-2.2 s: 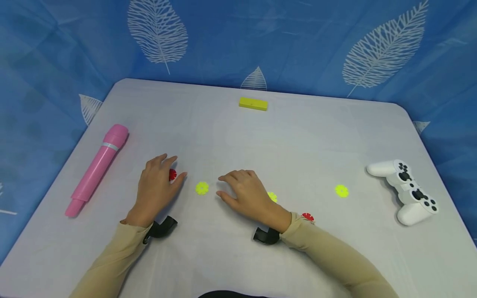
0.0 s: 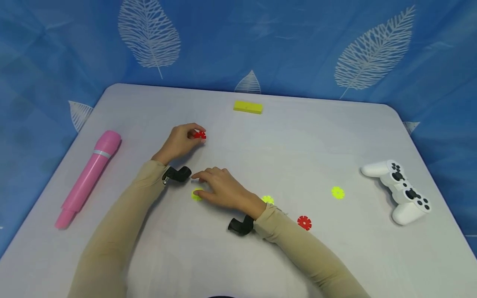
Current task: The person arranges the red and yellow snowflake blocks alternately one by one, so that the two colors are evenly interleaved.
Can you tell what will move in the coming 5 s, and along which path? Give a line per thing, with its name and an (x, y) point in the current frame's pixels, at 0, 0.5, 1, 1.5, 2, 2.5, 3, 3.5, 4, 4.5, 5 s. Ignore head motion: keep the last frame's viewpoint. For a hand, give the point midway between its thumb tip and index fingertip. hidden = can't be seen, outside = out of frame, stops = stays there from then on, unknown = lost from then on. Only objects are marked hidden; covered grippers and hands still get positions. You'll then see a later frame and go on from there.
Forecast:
yellow snowflake block: (198, 195) (198, 195) (198, 195) (198, 195) (198, 195) (198, 195) (198, 195) (197, 194) (198, 197) (201, 192) (218, 159)
right hand: (194, 187) (194, 188) (194, 189) (194, 189) (195, 192) (195, 195) (196, 197) (192, 198) (193, 203) (197, 196) (216, 160)

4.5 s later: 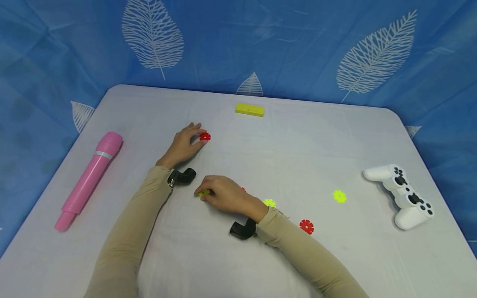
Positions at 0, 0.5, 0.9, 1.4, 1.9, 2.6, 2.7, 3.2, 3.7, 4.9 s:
yellow snowflake block: (203, 193) (220, 160) (228, 142) (219, 135) stops
right hand: (199, 197) (218, 161) (225, 143) (217, 135) (215, 135) (213, 136) (213, 136) (216, 140) (227, 143) (237, 184)

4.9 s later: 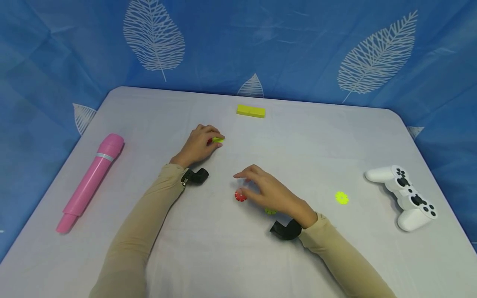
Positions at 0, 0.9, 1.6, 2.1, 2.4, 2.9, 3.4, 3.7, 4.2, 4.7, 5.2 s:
red snowflake block: (241, 195) (241, 195) (241, 194) (241, 195) (242, 196) (243, 197) (246, 192) (251, 179) (251, 152) (236, 139) (231, 136)
right hand: (239, 185) (239, 195) (240, 196) (237, 197) (236, 199) (236, 201) (240, 196) (248, 180) (250, 152) (235, 139) (230, 135)

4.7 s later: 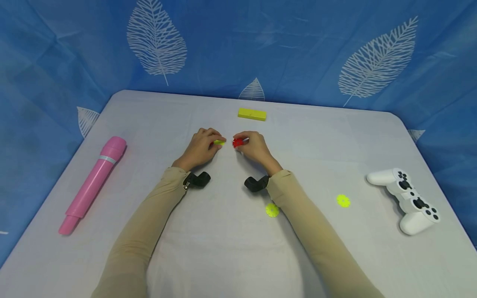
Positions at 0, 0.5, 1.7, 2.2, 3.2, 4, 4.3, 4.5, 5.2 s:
left hand: (224, 143) (224, 143) (229, 143) (234, 143) stops
right hand: (237, 143) (231, 139) (232, 139) (238, 140) (265, 194) (274, 209) (273, 207) (272, 208) (271, 212)

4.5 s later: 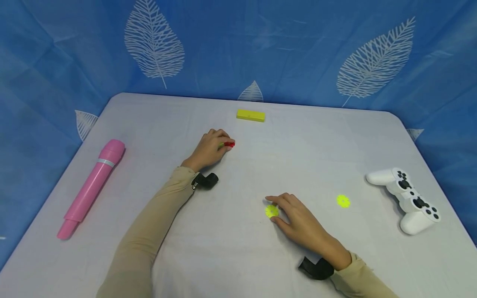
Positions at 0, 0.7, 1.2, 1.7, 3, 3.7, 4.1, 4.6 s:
yellow snowflake block: (272, 211) (272, 215) (273, 217) (274, 218) (276, 208) (267, 170) (254, 152) (245, 142)
right hand: (271, 210) (270, 214) (268, 220) (269, 221) (272, 211) (264, 170) (250, 152) (242, 143)

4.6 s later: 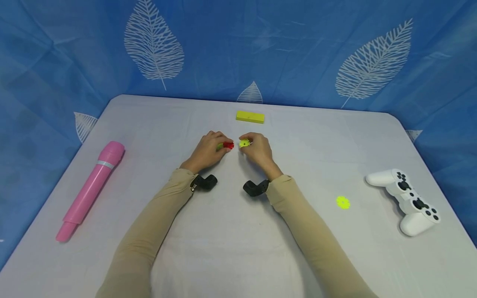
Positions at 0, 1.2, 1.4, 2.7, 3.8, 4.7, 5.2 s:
left hand: (233, 146) (233, 146) (233, 146) (245, 145) stops
right hand: (242, 144) (241, 143) (243, 142) (264, 161) (312, 232) (311, 239) (310, 239)

